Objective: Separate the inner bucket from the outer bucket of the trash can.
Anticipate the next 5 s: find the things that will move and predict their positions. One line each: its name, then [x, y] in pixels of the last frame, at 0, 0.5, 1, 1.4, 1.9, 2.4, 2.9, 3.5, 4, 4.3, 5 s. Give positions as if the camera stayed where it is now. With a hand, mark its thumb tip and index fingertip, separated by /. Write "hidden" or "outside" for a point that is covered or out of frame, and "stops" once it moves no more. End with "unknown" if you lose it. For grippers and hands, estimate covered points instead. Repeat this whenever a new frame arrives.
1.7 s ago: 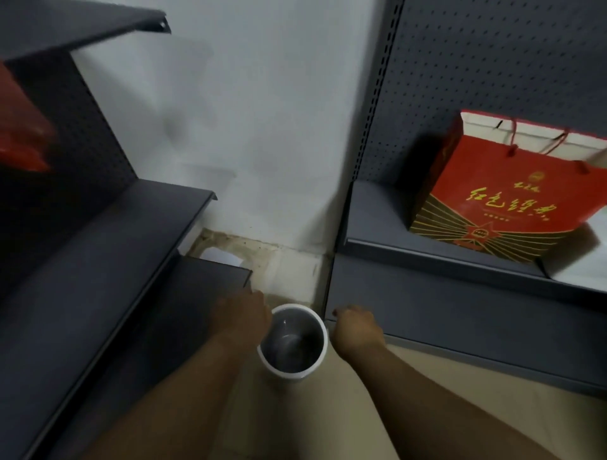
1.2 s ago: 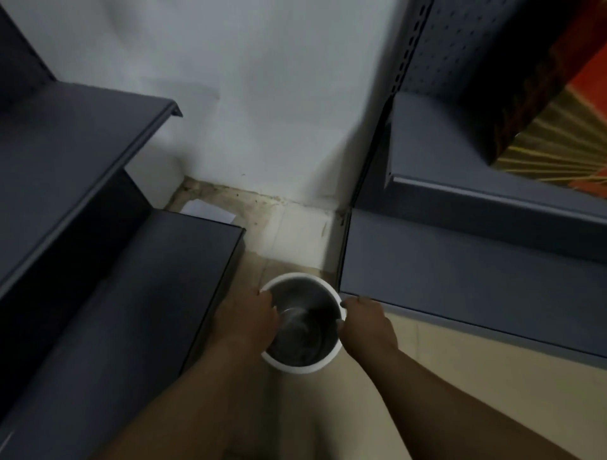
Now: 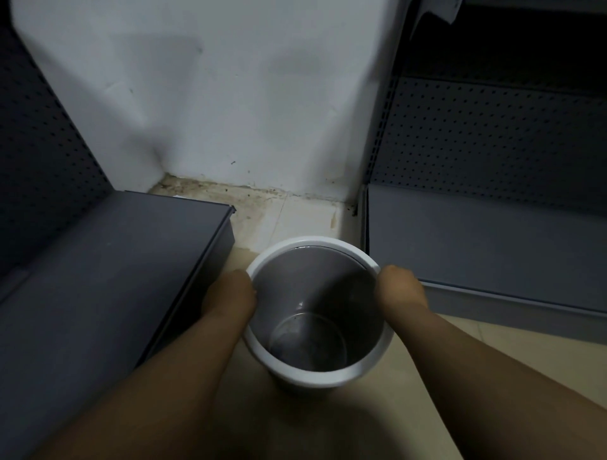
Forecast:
white plastic trash can ring: [316, 311] [312, 305] [311, 310] [310, 304] [308, 295] [366, 271] [501, 333] [445, 379] [430, 376] stops
left hand: [251, 286]/[243, 285] [238, 278]/[234, 275] [233, 281]/[232, 278] [233, 276]/[230, 272] [231, 265]/[233, 269] [283, 238]/[282, 233] [378, 243]/[357, 237] [341, 257]/[325, 250] [333, 256]/[318, 249] [330, 244]/[314, 236] unknown
right hand: [387, 285]/[385, 283] [379, 278]/[377, 275] [376, 284]/[378, 282] [374, 283]/[376, 280] [373, 279]/[379, 269] [439, 243]/[434, 235] [549, 282]/[529, 266] [462, 318]/[448, 311] [460, 323]/[450, 308] [449, 293]/[445, 283] outside

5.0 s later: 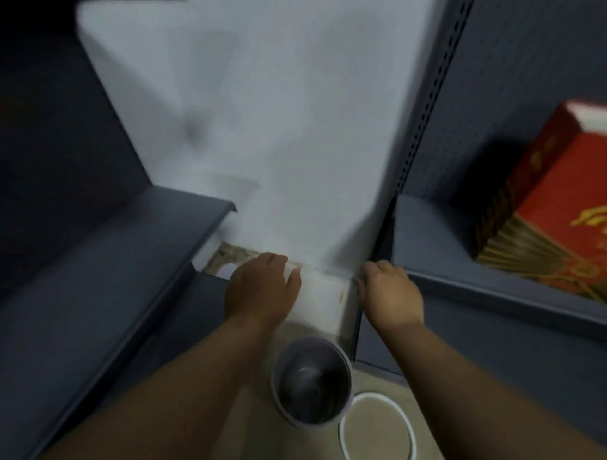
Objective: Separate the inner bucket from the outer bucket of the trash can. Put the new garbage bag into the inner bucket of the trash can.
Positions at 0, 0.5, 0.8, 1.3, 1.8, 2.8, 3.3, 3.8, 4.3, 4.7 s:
red plastic garbage bag: hidden hidden hidden hidden hidden [287, 278] [334, 367] [330, 383] [313, 387] [313, 408]
left hand: [296, 263]/[286, 257] outside unknown
right hand: [358, 273]/[362, 260] [118, 44]/[136, 23] outside outside outside [350, 334]/[346, 336] [380, 410]/[375, 410] [363, 382]/[354, 379] [321, 376]/[326, 383] [334, 375]/[368, 350]

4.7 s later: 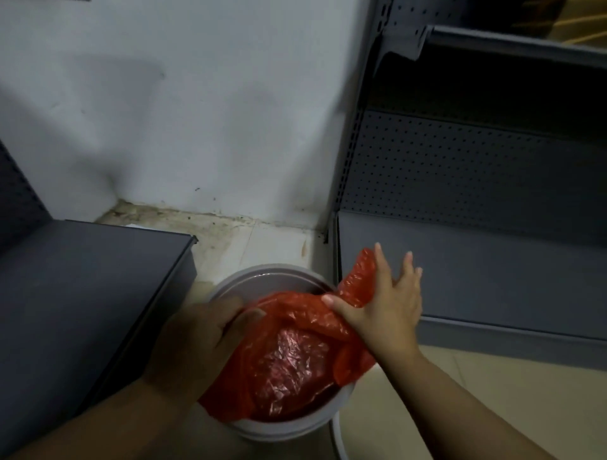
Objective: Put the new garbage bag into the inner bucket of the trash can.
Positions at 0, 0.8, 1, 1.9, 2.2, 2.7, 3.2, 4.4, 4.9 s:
red plastic garbage bag: [289, 353] [267, 363] [265, 367] [252, 356] [261, 350] [265, 342] [248, 336] [267, 332] [273, 338]
left hand: [254, 312]/[236, 328] [258, 357]/[229, 368] [254, 361]/[224, 373] [195, 315]/[206, 323] [221, 290]/[212, 320] [228, 280]/[238, 297] [216, 256]/[222, 275] [209, 243]/[211, 256] [259, 246]/[263, 222]
right hand: [321, 298]/[375, 244] [266, 333]/[283, 287] [284, 330]/[293, 305] [297, 313]/[294, 299] [310, 306]/[311, 302] [305, 301]/[304, 279] [272, 370]/[275, 381] [334, 313]/[321, 272] [340, 307]/[329, 267]

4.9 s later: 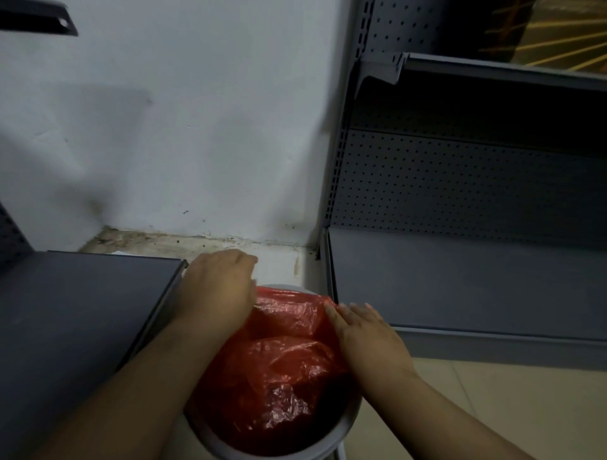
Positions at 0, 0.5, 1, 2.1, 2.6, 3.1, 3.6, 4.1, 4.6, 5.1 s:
red plastic garbage bag: [273, 365] [279, 360] [282, 340] [269, 356] [271, 359] [277, 362] [281, 361] [276, 361] [274, 364] [271, 371]
left hand: [253, 268]/[257, 244] [282, 281]/[285, 283] [270, 250]/[260, 249] [250, 324]/[252, 288] [245, 304]/[247, 286] [228, 308]/[231, 310] [216, 309]/[217, 305] [213, 325]/[208, 305] [176, 348]/[212, 343] [220, 346]/[241, 321]
right hand: [339, 326]/[325, 285] [351, 337]/[332, 292] [343, 358]/[340, 355] [280, 304]/[270, 274] [289, 297]/[293, 279] [310, 296]/[316, 304] [332, 326]/[344, 295] [347, 327]/[349, 308] [363, 324]/[336, 331] [303, 375]/[297, 362]

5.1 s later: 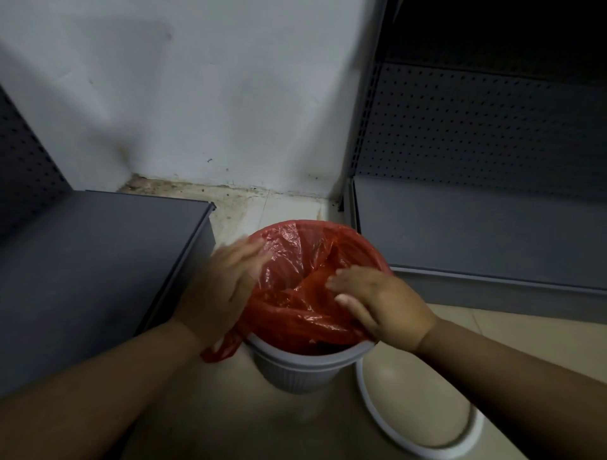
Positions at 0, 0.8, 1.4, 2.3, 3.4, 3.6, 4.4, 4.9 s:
red plastic garbage bag: [303, 289] [309, 290] [302, 301] [306, 301] [309, 304] [309, 306] [305, 303] [303, 298]
left hand: [257, 260]/[273, 247] [294, 294]/[289, 302] [304, 349]/[295, 313] [257, 255]/[239, 236] [320, 292]/[338, 274] [297, 294]/[312, 269] [336, 355]/[314, 346] [341, 361]/[324, 352]
right hand: [335, 292]/[326, 287] [320, 367]/[337, 358] [322, 318]/[312, 294] [361, 251]/[372, 237] [331, 320]/[323, 307] [358, 340]/[350, 336] [339, 278]/[337, 265] [385, 257]/[385, 244]

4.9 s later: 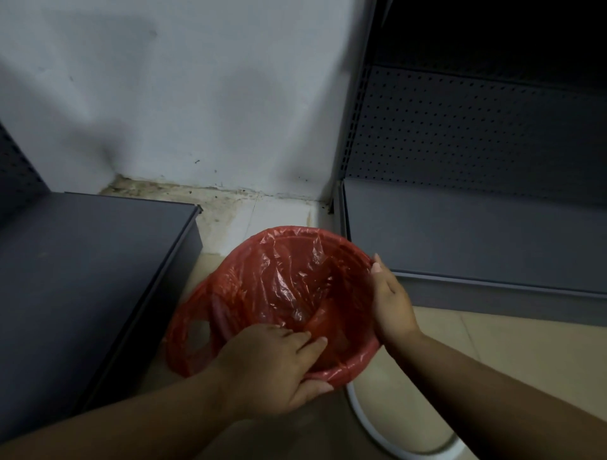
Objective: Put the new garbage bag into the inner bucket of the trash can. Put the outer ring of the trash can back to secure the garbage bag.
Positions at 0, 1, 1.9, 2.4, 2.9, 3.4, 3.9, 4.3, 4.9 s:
white plastic trash can ring: [410, 399] [411, 391] [443, 391] [473, 382] [304, 300] [307, 300] [307, 299] [304, 305] [302, 291]
left hand: [328, 371]/[311, 361] [353, 253]/[336, 234] [352, 246]/[335, 227] [317, 222]/[301, 207] [234, 205]/[235, 204] [245, 241]/[252, 257] [257, 249]/[249, 237] [251, 258]/[243, 240] [269, 259]/[256, 242]
right hand: [373, 262]/[374, 248] [396, 333]/[386, 312] [410, 305]/[404, 307] [437, 267]/[426, 264] [363, 253]/[376, 255] [366, 255]/[385, 268] [341, 240]/[341, 226] [338, 248]/[339, 234] [340, 257]/[353, 239]

